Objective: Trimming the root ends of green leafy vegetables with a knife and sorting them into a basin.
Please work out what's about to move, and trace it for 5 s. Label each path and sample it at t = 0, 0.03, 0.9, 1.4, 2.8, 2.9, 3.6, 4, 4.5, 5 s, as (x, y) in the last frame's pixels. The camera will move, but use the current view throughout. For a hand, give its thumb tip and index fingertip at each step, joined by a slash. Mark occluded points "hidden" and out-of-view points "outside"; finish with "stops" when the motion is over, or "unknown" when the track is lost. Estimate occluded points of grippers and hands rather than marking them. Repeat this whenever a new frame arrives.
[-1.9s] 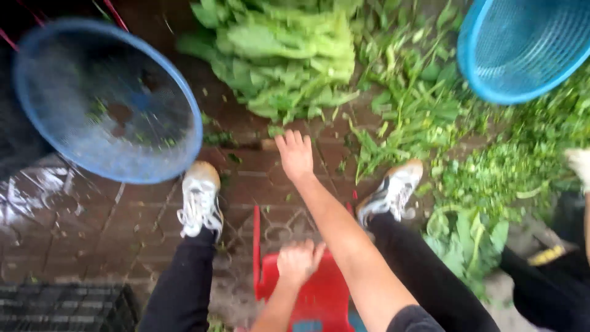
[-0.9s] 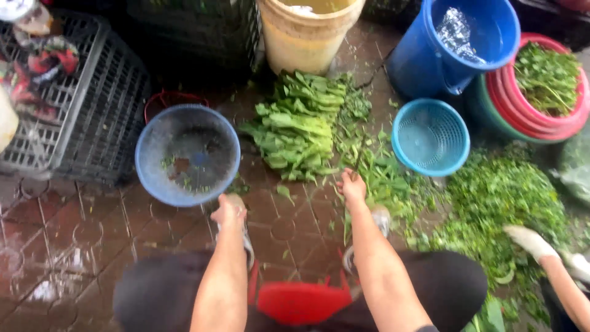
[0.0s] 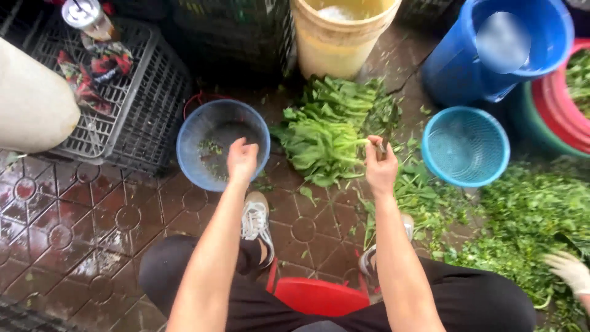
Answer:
wooden-handled knife: (383, 148) (388, 146) (378, 195) (377, 206) (372, 233) (371, 224) (353, 211) (379, 213) (366, 229) (370, 214)
small bunch of leafy greens: (339, 148) (343, 148) (311, 188) (351, 184) (357, 194) (353, 198) (305, 133) (323, 176) (332, 195) (337, 201)
left hand: (254, 144)/(241, 139) (264, 145)/(254, 136) (332, 162)/(336, 166) (364, 178)/(363, 173) (374, 186)/(368, 190) (374, 194)/(368, 198) (319, 142)/(315, 130) (349, 192)/(352, 186) (348, 193)/(346, 190) (350, 199)/(348, 198)
right hand: (368, 146)/(371, 138) (371, 145)/(374, 137) (370, 188)/(373, 170) (386, 188)/(371, 179) (378, 193)/(374, 184) (385, 185)/(378, 183) (337, 209)/(340, 209) (371, 190)/(369, 194) (366, 192)/(365, 181) (363, 189)/(362, 188)

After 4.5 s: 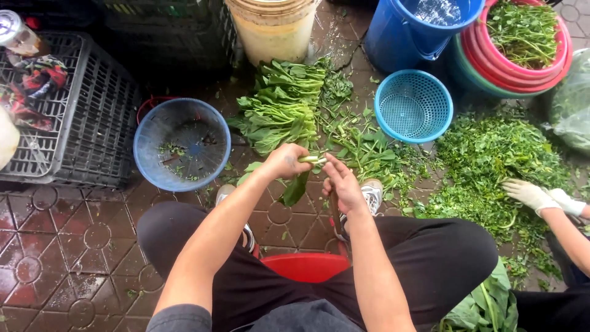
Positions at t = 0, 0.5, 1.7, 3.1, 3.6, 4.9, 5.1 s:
wooden-handled knife: (334, 198) (335, 183) (333, 176) (322, 174) (318, 198) (329, 189) (328, 197)
small bunch of leafy greens: (297, 172) (302, 177) (292, 173) (296, 178) (240, 132) (288, 166) (287, 168)
left hand: (311, 168)/(310, 166) (313, 172)/(312, 171) (311, 158)/(308, 158) (298, 148)/(304, 151) (242, 113)/(250, 114) (309, 165)/(309, 166) (308, 171)/(308, 173)
right hand: (328, 163)/(326, 154) (325, 162)/(324, 161) (308, 164)/(314, 154) (306, 165)/(305, 159) (303, 194)/(297, 188) (327, 159)/(321, 151) (318, 162)/(316, 156)

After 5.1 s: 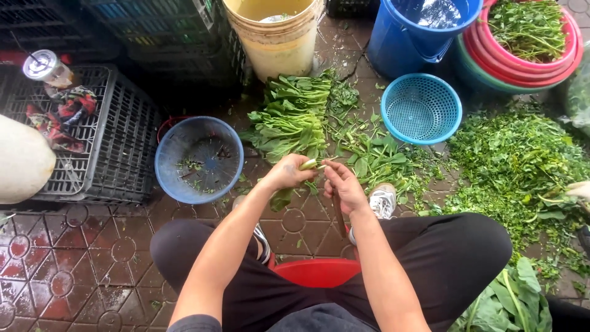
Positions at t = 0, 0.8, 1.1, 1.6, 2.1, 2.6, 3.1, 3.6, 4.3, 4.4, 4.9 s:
wooden-handled knife: (337, 201) (319, 196) (345, 184) (333, 171) (307, 131) (315, 200) (294, 205) (261, 168) (309, 198) (311, 194) (321, 172)
small bunch of leafy greens: (295, 175) (295, 185) (297, 184) (296, 198) (265, 137) (204, 158) (206, 158) (205, 162) (204, 154) (197, 159) (197, 159)
left hand: (315, 176)/(315, 179) (296, 153)/(300, 153) (299, 154)/(301, 158) (323, 174)/(322, 175) (260, 152)/(256, 140) (207, 164)/(202, 166) (212, 164)/(199, 154) (202, 162)/(202, 154) (198, 162)/(195, 154) (197, 170)/(193, 163) (153, 193)/(151, 184)
right hand: (325, 168)/(323, 162) (299, 180)/(301, 174) (333, 165)/(333, 158) (309, 165)/(308, 156) (283, 118)/(285, 112) (299, 197)/(301, 197) (279, 198)/(282, 198) (251, 169)/(259, 156) (292, 190)/(295, 186) (313, 204)/(325, 182) (324, 149)/(325, 147)

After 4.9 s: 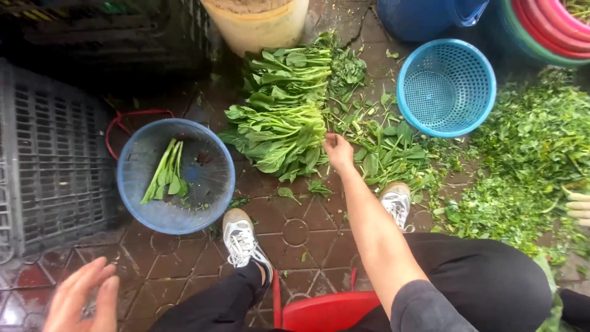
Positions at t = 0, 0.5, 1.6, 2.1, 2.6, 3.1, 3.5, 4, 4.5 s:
wooden-handled knife: (329, 184) (343, 157) (378, 217) (377, 226) (379, 213) (354, 213) (357, 191) (362, 162) (379, 213)
thick bunch of leafy greens: (300, 148) (298, 164) (317, 192) (311, 187) (326, 217) (256, 204) (158, 262) (233, 219) (305, 200)
left hand: (111, 274)/(105, 262) (285, 267)/(284, 235) (341, 182)/(338, 172) (341, 187)/(342, 180) (351, 199)/(347, 185) (274, 208)/(246, 205) (149, 287)/(130, 255) (271, 227)/(255, 207) (340, 201)/(337, 196)
right hand: (325, 142)/(326, 137) (329, 148)/(329, 149) (375, 183)/(367, 165) (367, 188)/(360, 171) (398, 168)/(398, 160) (347, 184)/(349, 181) (347, 158)/(346, 150) (343, 161)/(344, 162) (376, 176)/(358, 176)

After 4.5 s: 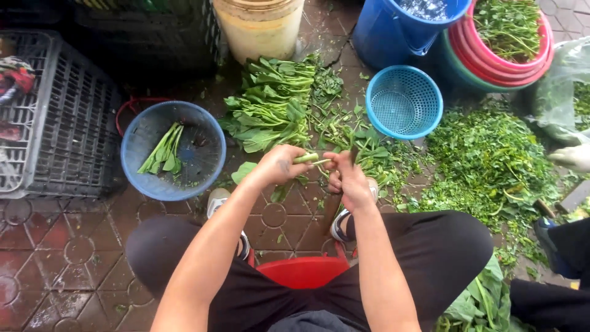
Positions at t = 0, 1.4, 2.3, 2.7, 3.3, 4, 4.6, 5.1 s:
wooden-handled knife: (341, 184) (318, 189) (319, 159) (313, 162) (344, 175) (331, 208) (308, 192) (318, 181)
thick bunch of leafy greens: (281, 169) (291, 188) (184, 126) (197, 123) (274, 168) (275, 173) (281, 190) (285, 185)
left hand: (309, 169)/(308, 167) (295, 152)/(301, 156) (166, 103)/(175, 110) (215, 100)/(211, 88) (302, 168)/(299, 157) (295, 176)/(294, 169) (299, 162)/(291, 155) (287, 149)/(288, 146)
right hand: (339, 150)/(326, 154) (302, 174)/(303, 169) (311, 149)/(313, 146) (301, 142)/(305, 141) (329, 154)/(330, 147) (325, 167)/(318, 159) (294, 174)/(303, 155) (295, 182)/(294, 163)

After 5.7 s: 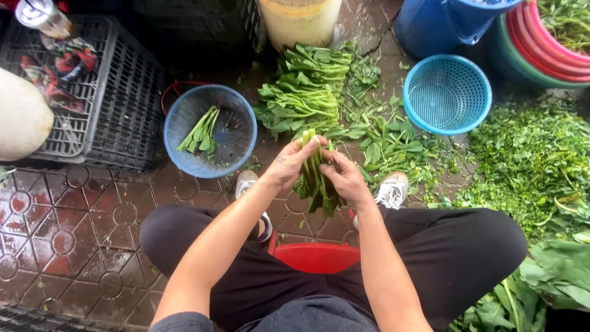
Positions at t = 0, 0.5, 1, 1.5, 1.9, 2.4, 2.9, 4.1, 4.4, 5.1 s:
wooden-handled knife: (337, 175) (350, 168) (347, 182) (334, 185) (347, 195) (343, 193) (338, 177) (344, 180) (346, 150) (282, 49)
thick bunch of leafy greens: (315, 175) (236, 98) (262, 127) (302, 160) (280, 137) (291, 145) (306, 174) (310, 172) (310, 190) (228, 64)
left hand: (314, 139)/(321, 138) (230, 82)/(241, 77) (272, 87)/(270, 81) (329, 138)/(323, 131) (315, 143)/(314, 145) (329, 157)/(328, 154) (322, 143)/(318, 139) (319, 140)/(322, 138) (340, 174)/(338, 170) (246, 95)/(209, 45)
right hand: (321, 167)/(317, 152) (340, 162)/(354, 162) (327, 171)/(331, 168) (306, 170)/(317, 154) (345, 154)/(344, 145) (349, 147)/(349, 147) (315, 165)/(318, 160) (323, 159)/(324, 157) (319, 153)/(320, 143) (230, 17)/(239, 14)

